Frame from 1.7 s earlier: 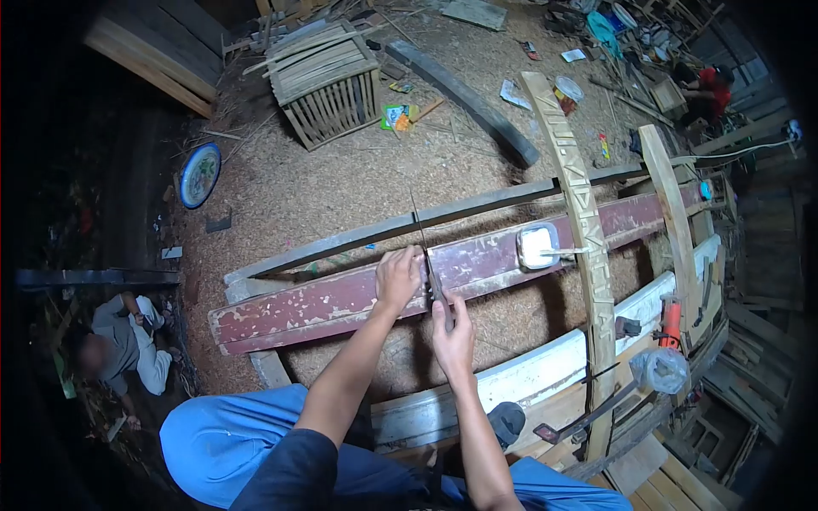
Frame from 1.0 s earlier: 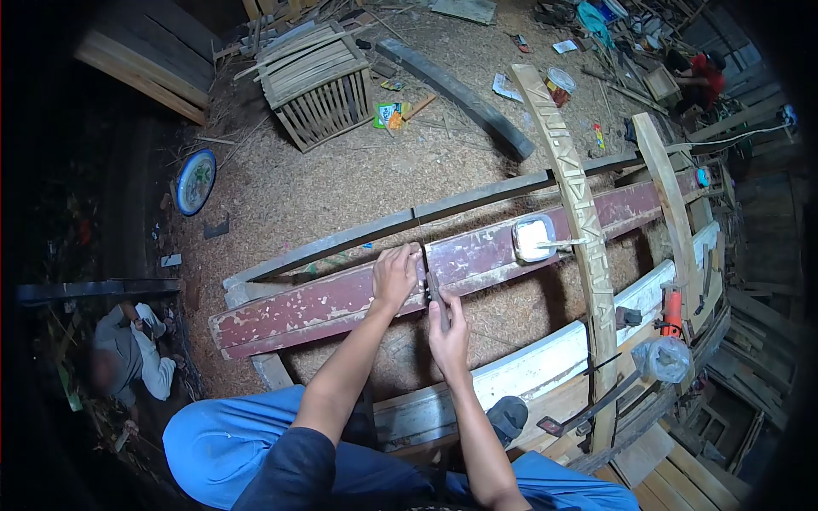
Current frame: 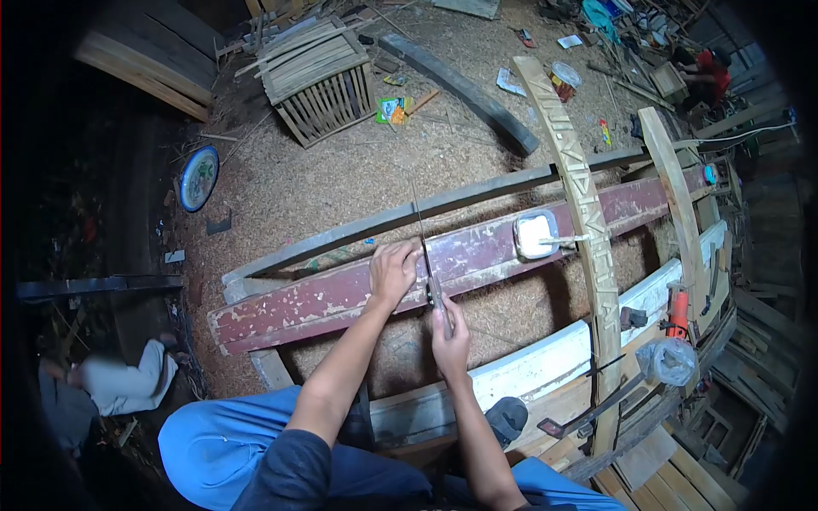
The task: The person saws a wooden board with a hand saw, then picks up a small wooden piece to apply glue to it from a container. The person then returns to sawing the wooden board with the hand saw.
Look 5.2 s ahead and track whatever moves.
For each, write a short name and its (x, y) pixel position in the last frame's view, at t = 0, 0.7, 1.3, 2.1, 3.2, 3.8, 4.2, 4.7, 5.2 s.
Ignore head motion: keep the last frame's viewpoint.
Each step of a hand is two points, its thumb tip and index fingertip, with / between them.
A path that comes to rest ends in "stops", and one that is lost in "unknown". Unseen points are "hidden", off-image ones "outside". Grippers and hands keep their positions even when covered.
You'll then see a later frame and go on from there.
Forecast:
hand saw with brown handle: (427, 266) (430, 258) (430, 259) (428, 256) (433, 270) (426, 271) (426, 279) (427, 281) (430, 287)
left hand: (419, 250)/(416, 246) (418, 247)/(417, 241) (419, 247)/(416, 242) (419, 248)/(417, 244) (422, 254)/(421, 246) (418, 252)/(418, 245) (419, 252)/(416, 249) (406, 232)/(402, 221) (402, 228)/(399, 219)
right hand: (437, 308)/(442, 294) (437, 311)/(445, 295) (439, 304)/(447, 288) (437, 301)/(442, 287) (440, 316)/(449, 299) (431, 315)/(439, 300) (434, 325)/(441, 309) (433, 329)/(441, 312) (443, 334)/(447, 321)

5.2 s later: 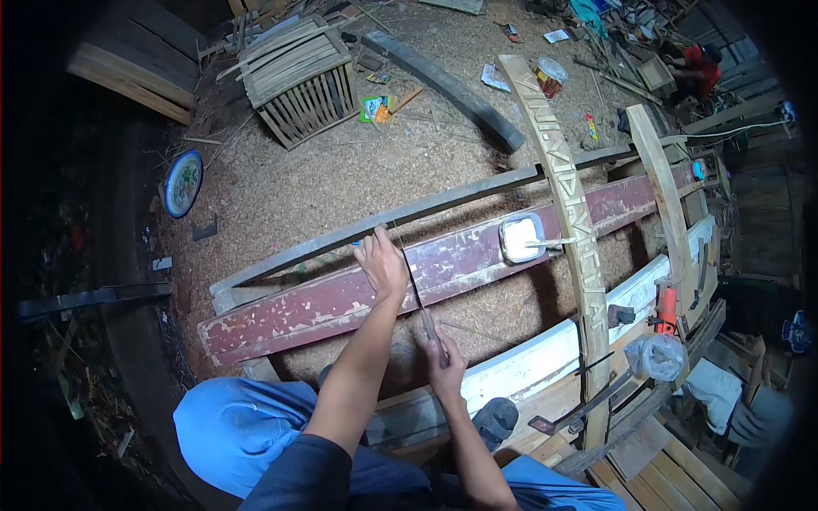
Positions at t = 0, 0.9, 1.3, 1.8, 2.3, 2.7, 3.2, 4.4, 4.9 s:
hand saw with brown handle: (417, 294) (413, 288) (418, 300) (413, 279) (408, 271) (411, 271) (413, 282) (425, 264) (410, 267)
left hand: (387, 235)/(384, 226) (394, 244)/(378, 213) (388, 239)/(375, 209) (389, 242)/(373, 212) stops
right hand: (431, 340)/(435, 326) (421, 337)/(429, 319) (431, 350)/(436, 335) (427, 323)/(432, 305) (419, 314)/(424, 298) (425, 314)/(429, 298) (420, 329)/(423, 314) (430, 319)/(436, 302) (421, 316)/(425, 301)

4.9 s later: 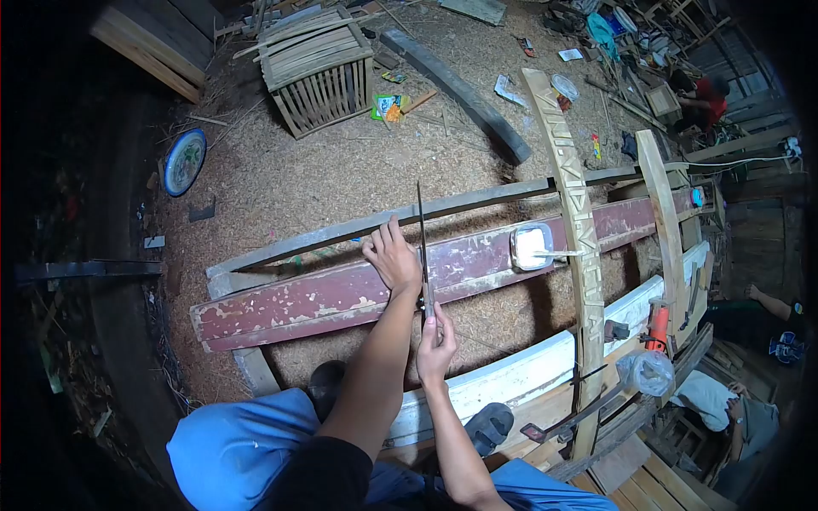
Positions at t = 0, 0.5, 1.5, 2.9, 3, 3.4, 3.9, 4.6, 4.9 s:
right hand: (431, 316)/(436, 301) (432, 318)/(435, 303) (437, 313)/(439, 298) (432, 313)/(435, 301) (433, 317)/(435, 303) (440, 313)/(441, 300) (435, 310)/(436, 299) (448, 319)/(452, 304) (437, 306)/(440, 292)

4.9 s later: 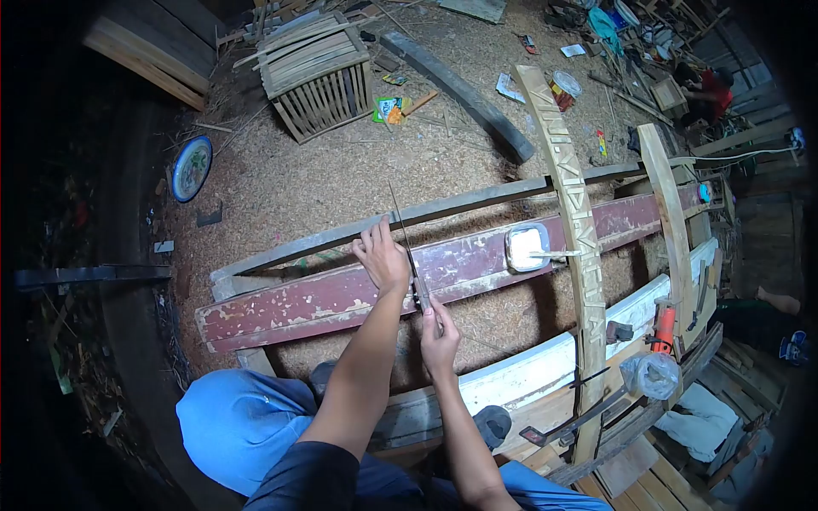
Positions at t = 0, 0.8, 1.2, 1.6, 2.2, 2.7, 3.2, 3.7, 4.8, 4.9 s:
hand saw with brown handle: (412, 261) (411, 270) (432, 298) (412, 262) (408, 261) (409, 274) (411, 304) (409, 299) stops
right hand: (429, 308)/(431, 294) (425, 322)/(427, 309) (440, 362)/(445, 346) (428, 308)/(431, 295) (424, 309)/(428, 295) (420, 316)/(424, 304) (414, 350)/(417, 339) (420, 347)/(425, 335) stops

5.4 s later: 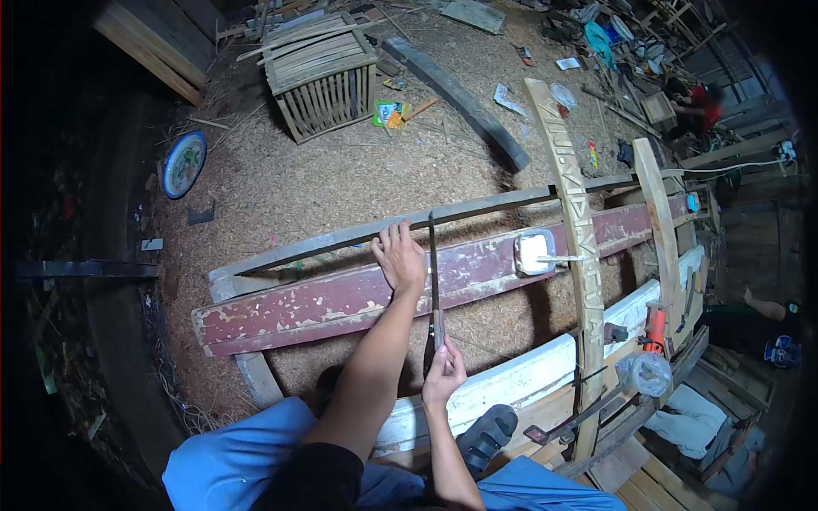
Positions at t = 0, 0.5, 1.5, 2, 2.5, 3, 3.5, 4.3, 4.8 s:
hand saw with brown handle: (435, 296) (441, 304) (455, 274) (531, 303) stops
small wooden piece: hidden (427, 269) (429, 273) (497, 288) (641, 397) (637, 412) (618, 427) (601, 430) (582, 428)
left hand: (410, 238)/(406, 218) (425, 279)/(426, 262) (428, 275)/(428, 265) (500, 296)/(506, 290) (606, 402)/(637, 403) (602, 418)/(638, 408) (595, 417)/(627, 419) (612, 428)/(576, 424) (616, 386)/(565, 414)
right hand: (442, 346)/(446, 334) (448, 340)/(448, 330) (433, 313)/(448, 288) (506, 295)/(499, 290) (656, 400)/(627, 420) (655, 409)/(628, 431) (645, 414)/(614, 441) (620, 436)/(591, 433) (613, 416)/(575, 433)

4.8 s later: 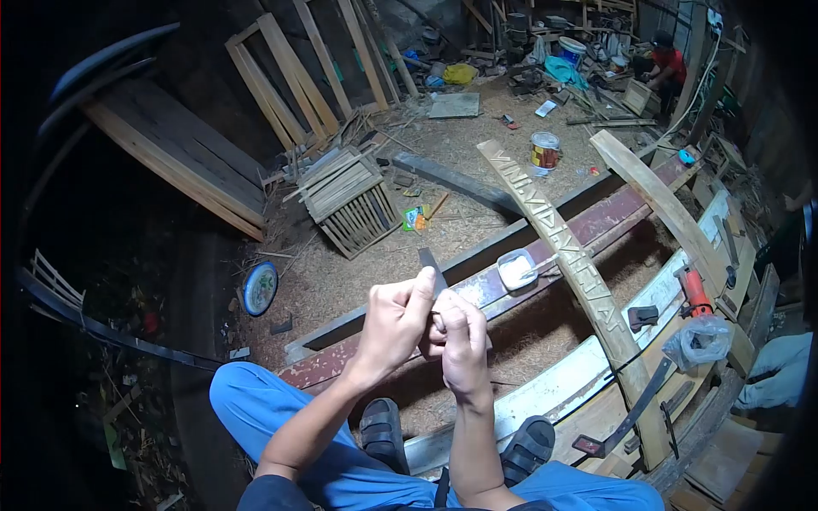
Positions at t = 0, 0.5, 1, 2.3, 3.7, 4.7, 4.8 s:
hand saw with brown handle: (438, 282) (438, 282) (438, 282) (438, 282) (434, 297) (419, 313) (421, 306)
small wooden piece: (435, 314) (434, 296) (475, 278) (487, 290) (417, 308) stops
left hand: (431, 270)/(424, 310) (433, 270)/(432, 300) (462, 284)/(474, 276) (482, 306)/(478, 282) (421, 309)/(416, 305) stops
right hand: (443, 294)/(436, 323) (452, 281)/(444, 307) (495, 274)/(479, 264) (497, 281)/(499, 259) (452, 349)/(457, 313) (420, 337)/(434, 326) (421, 335)/(434, 326)

